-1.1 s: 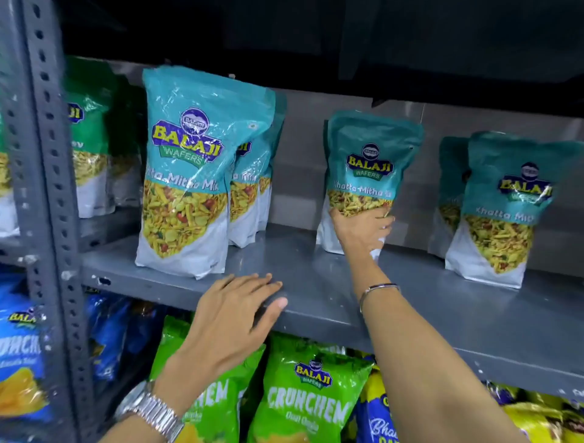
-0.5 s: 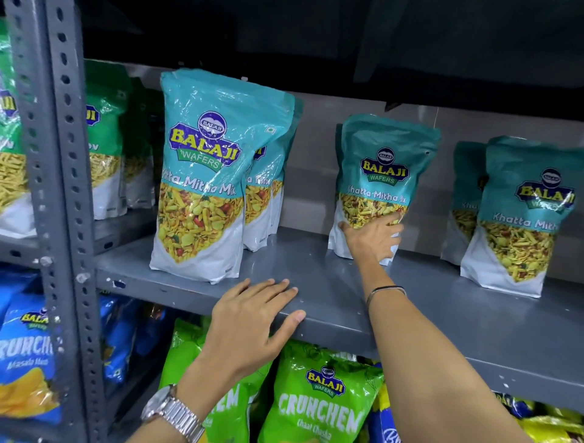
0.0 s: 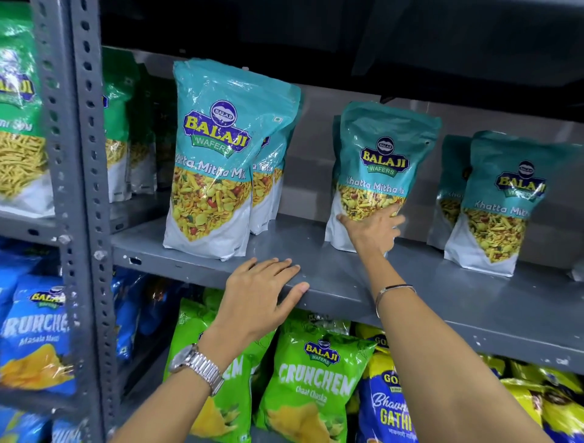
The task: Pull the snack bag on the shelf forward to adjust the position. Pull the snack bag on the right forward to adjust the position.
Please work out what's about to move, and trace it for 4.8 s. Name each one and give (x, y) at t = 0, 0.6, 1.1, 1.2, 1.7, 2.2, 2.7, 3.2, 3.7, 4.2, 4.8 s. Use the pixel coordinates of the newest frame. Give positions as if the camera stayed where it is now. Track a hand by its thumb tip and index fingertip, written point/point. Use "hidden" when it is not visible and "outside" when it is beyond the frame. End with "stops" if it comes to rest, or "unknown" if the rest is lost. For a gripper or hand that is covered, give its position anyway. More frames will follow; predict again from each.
teal Balaji Khatta Mitha Mix bag: (380, 179) (387, 183) (392, 184) (392, 183) (393, 184) (386, 184) stops
teal Balaji Khatta Mitha Mix bag: (504, 204) (504, 204) (504, 204) (504, 204) (504, 204) (504, 204) (504, 204) (504, 204) (506, 203) (506, 203) (533, 208)
left hand: (301, 282)/(294, 272) (301, 284)/(293, 272) (302, 283)/(292, 271) (301, 283)/(292, 271) (303, 284)/(292, 270) (311, 285)/(305, 268) (492, 332)/(480, 311) (503, 326)/(469, 314) (491, 326)/(459, 310) stops
right hand: (338, 214)/(399, 206) (333, 229)/(412, 220) (332, 233)/(420, 228) (332, 233)/(421, 229) (331, 233)/(422, 228) (394, 229)/(468, 232) (555, 256)/outside (505, 227)/(546, 225) (471, 221)/(528, 225) (466, 227)/(531, 224) (484, 241)/(558, 236)

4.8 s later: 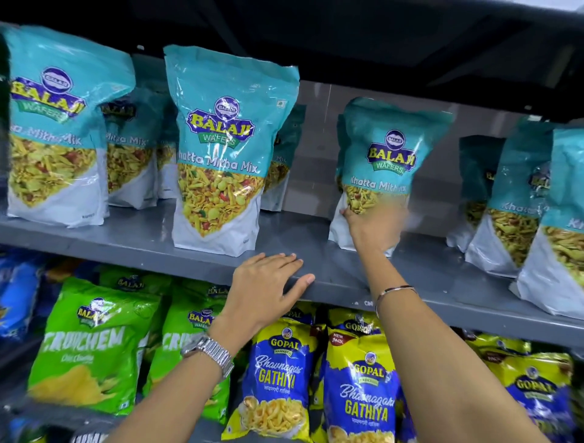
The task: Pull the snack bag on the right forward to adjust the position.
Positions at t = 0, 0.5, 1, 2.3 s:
teal Balaji Khatta Mitha Mix bag: (384, 176) (397, 181) (400, 180) (390, 179)
right hand: (342, 207)/(403, 200) (343, 225)/(424, 215) (341, 228)/(429, 215) (345, 229)/(411, 212)

